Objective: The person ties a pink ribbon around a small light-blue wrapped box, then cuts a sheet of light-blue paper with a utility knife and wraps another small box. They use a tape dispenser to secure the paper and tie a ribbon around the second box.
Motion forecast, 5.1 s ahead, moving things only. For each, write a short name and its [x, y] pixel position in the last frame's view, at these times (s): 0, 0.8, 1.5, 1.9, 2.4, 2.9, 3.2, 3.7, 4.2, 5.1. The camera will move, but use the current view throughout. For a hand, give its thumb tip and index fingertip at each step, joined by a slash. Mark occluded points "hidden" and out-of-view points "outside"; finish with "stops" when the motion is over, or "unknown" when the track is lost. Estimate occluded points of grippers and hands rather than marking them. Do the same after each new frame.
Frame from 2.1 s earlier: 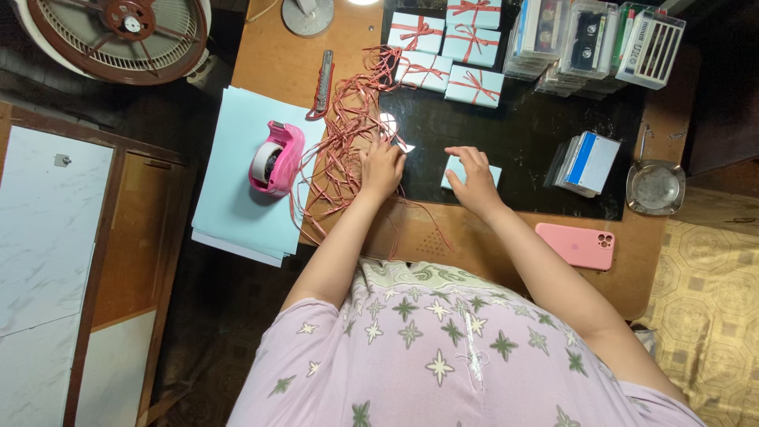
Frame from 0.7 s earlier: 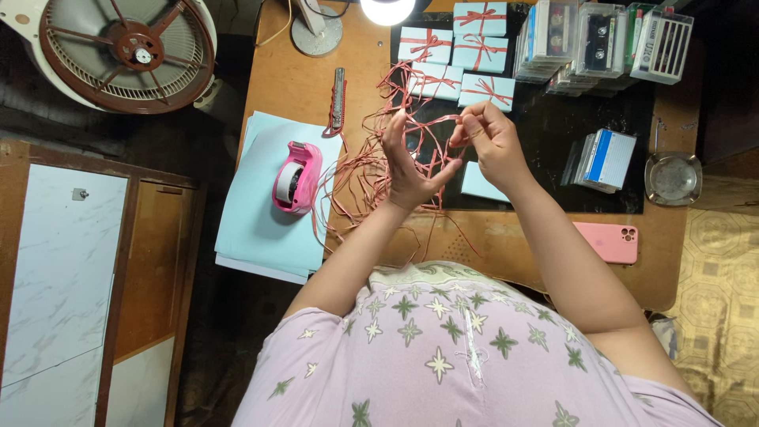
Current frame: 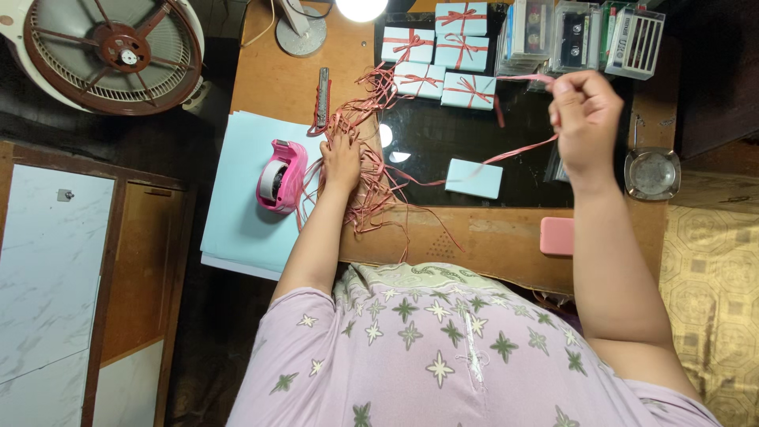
small light-blue wrapped box: [473, 179] [473, 179] [473, 179] [473, 179] [482, 177] [481, 176] [496, 183] stops
pink ribbon strand: [528, 147] [490, 166] [462, 178] [462, 178] [470, 186] [490, 204] [500, 201] [502, 172] [504, 155] [508, 148]
left hand: [361, 151]/[356, 148] [495, 166]/[484, 169] [431, 168]/[424, 167] [435, 173]/[430, 172] [437, 172]/[441, 179] [448, 166]/[450, 175] [463, 171]/[456, 178] [489, 171]/[487, 171] [501, 169]/[501, 156] [492, 146]/[493, 140]
right hand: [558, 83]/[553, 93] [494, 168]/[494, 172] [495, 184]/[496, 187] [492, 180]/[490, 184] [501, 183]/[498, 186] [493, 181]/[485, 186] [496, 183]/[499, 194] [508, 174]/[516, 183] [512, 163]/[518, 169] [512, 148]/[519, 149]

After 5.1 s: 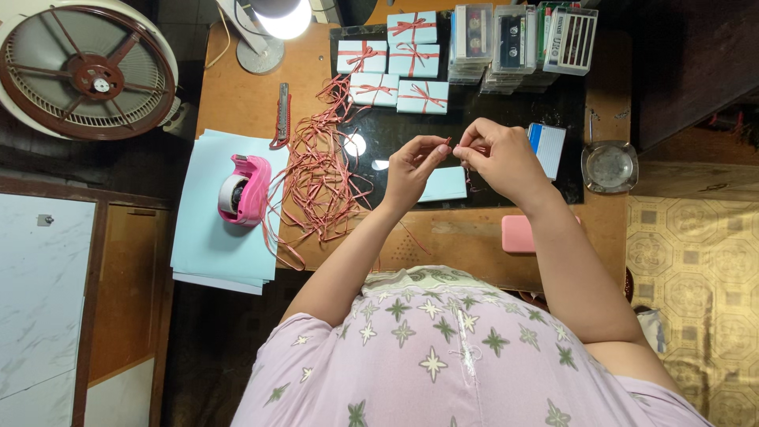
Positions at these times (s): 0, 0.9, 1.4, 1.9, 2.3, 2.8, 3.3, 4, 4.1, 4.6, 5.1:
pink ribbon strand: [457, 151] [460, 164] [455, 157] [485, 161] [467, 161] [468, 159] [463, 165] [444, 187] stops
left hand: [443, 150]/[445, 144] [449, 162]/[457, 150] [447, 151]/[453, 156] [483, 160]/[481, 164] [465, 157]/[466, 162] [470, 156]/[469, 157] [447, 147]/[448, 158] [419, 181]/[414, 179] [418, 181]/[411, 178] [424, 179]/[417, 172] [418, 179]/[415, 186]
right hand: [456, 151]/[464, 151] [457, 150]/[468, 107] [456, 197]/[457, 154] [447, 199]/[451, 167] [454, 207]/[449, 178] [460, 162]/[446, 148] [482, 146]/[459, 143] [462, 191]/[471, 191] [460, 189]/[471, 192] [460, 190]/[461, 197] [460, 185]/[463, 189]

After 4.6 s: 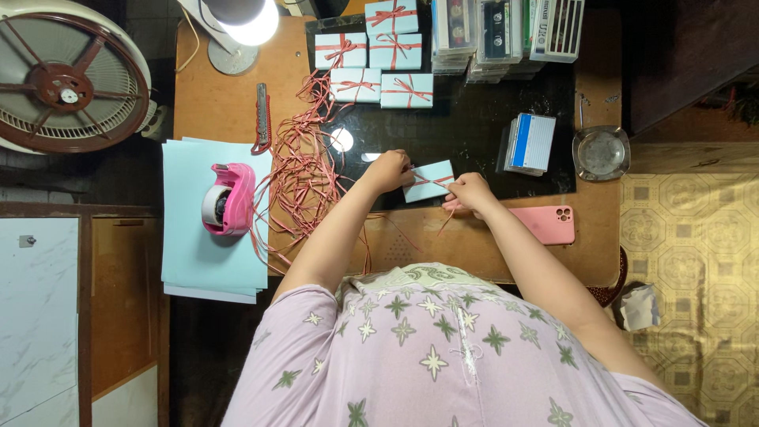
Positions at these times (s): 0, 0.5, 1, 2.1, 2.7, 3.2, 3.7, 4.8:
left hand: [411, 176]/[403, 170] [405, 177]/[402, 184] [405, 175]/[407, 179] [421, 188]/[426, 168] [426, 174]/[423, 161] [429, 172]/[429, 156] [430, 184]/[439, 174] [424, 183]/[433, 171]
right hand: [448, 185]/[450, 192] [448, 179]/[451, 183] [444, 182]/[441, 185] [433, 180]/[431, 177] [437, 177]/[421, 152] [434, 185]/[436, 185] [447, 167]/[439, 156] [440, 175]/[440, 170]

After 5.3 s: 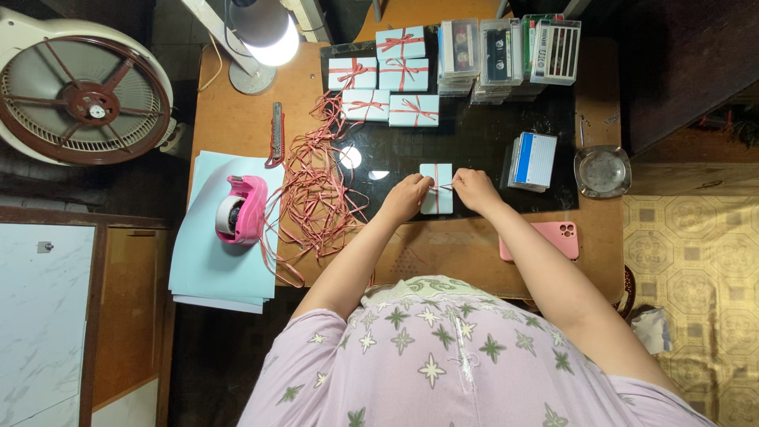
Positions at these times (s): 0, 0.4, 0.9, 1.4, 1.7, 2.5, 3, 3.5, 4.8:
small light-blue wrapped box: [436, 189] [435, 186] [436, 188] [433, 191] [434, 193] [433, 193] [432, 198] stops
left hand: [422, 191]/[429, 185] [416, 196]/[424, 190] [430, 193]/[424, 195] [416, 192]/[415, 187] [420, 195]/[414, 196] [425, 179]/[423, 185] [426, 184]/[418, 187] [429, 189]/[422, 189] [431, 203]/[425, 201]
right hand: [456, 178]/[457, 184] [456, 187]/[454, 187] [445, 189]/[448, 190] [448, 191]/[452, 193] [445, 191]/[455, 195] [437, 202]/[431, 193] [434, 206]/[434, 202] [433, 208]/[436, 205] [437, 199]/[439, 197]

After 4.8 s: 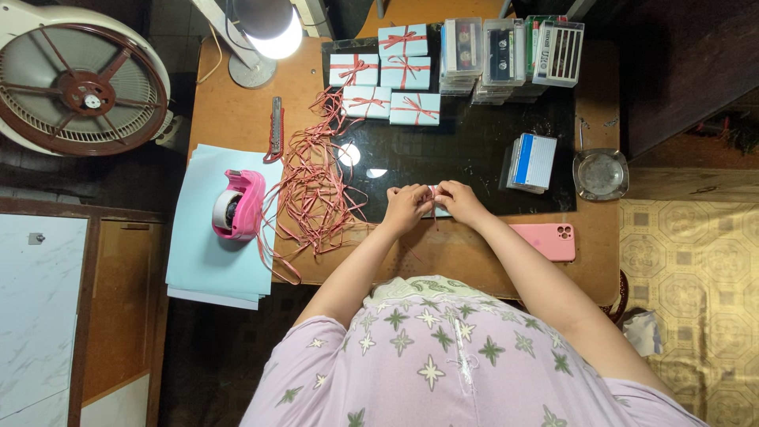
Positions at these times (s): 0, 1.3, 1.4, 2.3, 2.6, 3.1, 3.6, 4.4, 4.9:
small light-blue wrapped box: [434, 202] [432, 203] [433, 199] [432, 199] [429, 196] [433, 179] [443, 144] [435, 149] [438, 152]
pink ribbon strand: [434, 196] [434, 202] [435, 199] [433, 197] [429, 195] [434, 180] [444, 146] [433, 148] [437, 157]
left hand: [432, 203]/[425, 201] [431, 205]/[426, 205] [431, 204]/[425, 205] [425, 201]/[419, 202] [411, 193]/[397, 186] [407, 182]/[404, 166] [406, 152]/[405, 122] [392, 137]/[395, 156] [391, 142]/[396, 160]
right hand: [437, 199]/[439, 198] [439, 194]/[446, 195] [443, 192]/[450, 192] [442, 189]/[444, 182] [452, 183]/[462, 174] [465, 179]/[458, 173] [487, 154]/[479, 139] [488, 149]/[474, 154] [487, 147]/[473, 155]

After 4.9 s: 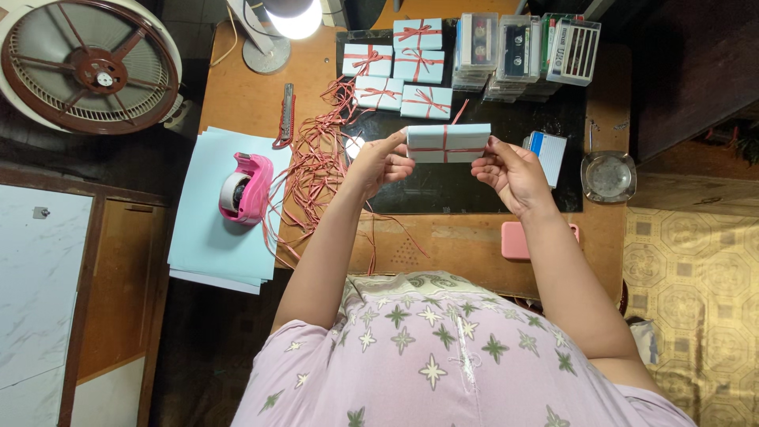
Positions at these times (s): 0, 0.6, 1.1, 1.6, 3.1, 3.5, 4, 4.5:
small light-blue wrapped box: [447, 144] [429, 159] [415, 149] [388, 117] [373, 99] stops
pink ribbon strand: [446, 148] [430, 158] [416, 147] [389, 116] [375, 97] [375, 95] hidden hidden
tangled pile of pink ribbons: [318, 166] [318, 166] [318, 163] [332, 171] [323, 149] stops
light-blue gift box with pink bow: [417, 33] [417, 33] [417, 33] [417, 33] [420, 14] [420, 21] [422, 21] [424, 28]
light-blue gift box with pink bow: [419, 65] [419, 65] [419, 65] [419, 65] [415, 44] [408, 47] [414, 51] [419, 57]
light-blue gift box with pink bow: [378, 93] [378, 93] [378, 93] [378, 93] [375, 69] stops
light-blue gift box with pink bow: [426, 102] [426, 102] [426, 102] [426, 102] [418, 78] [406, 74] stops
left hand: [402, 130]/[405, 149] [404, 162]/[396, 144] [362, 125]/[365, 105] [344, 131]/[333, 112] [377, 117]/[390, 92] [381, 114]/[388, 85] [388, 119]/[385, 85] [386, 121]/[383, 87]
right hand: [497, 140]/[482, 149] [456, 167]/[455, 159] [436, 154]/[439, 148] [406, 128]/[414, 121] [432, 119]/[426, 90] [407, 70]/[405, 37] [426, 64]/[411, 47] [416, 75]/[403, 39]

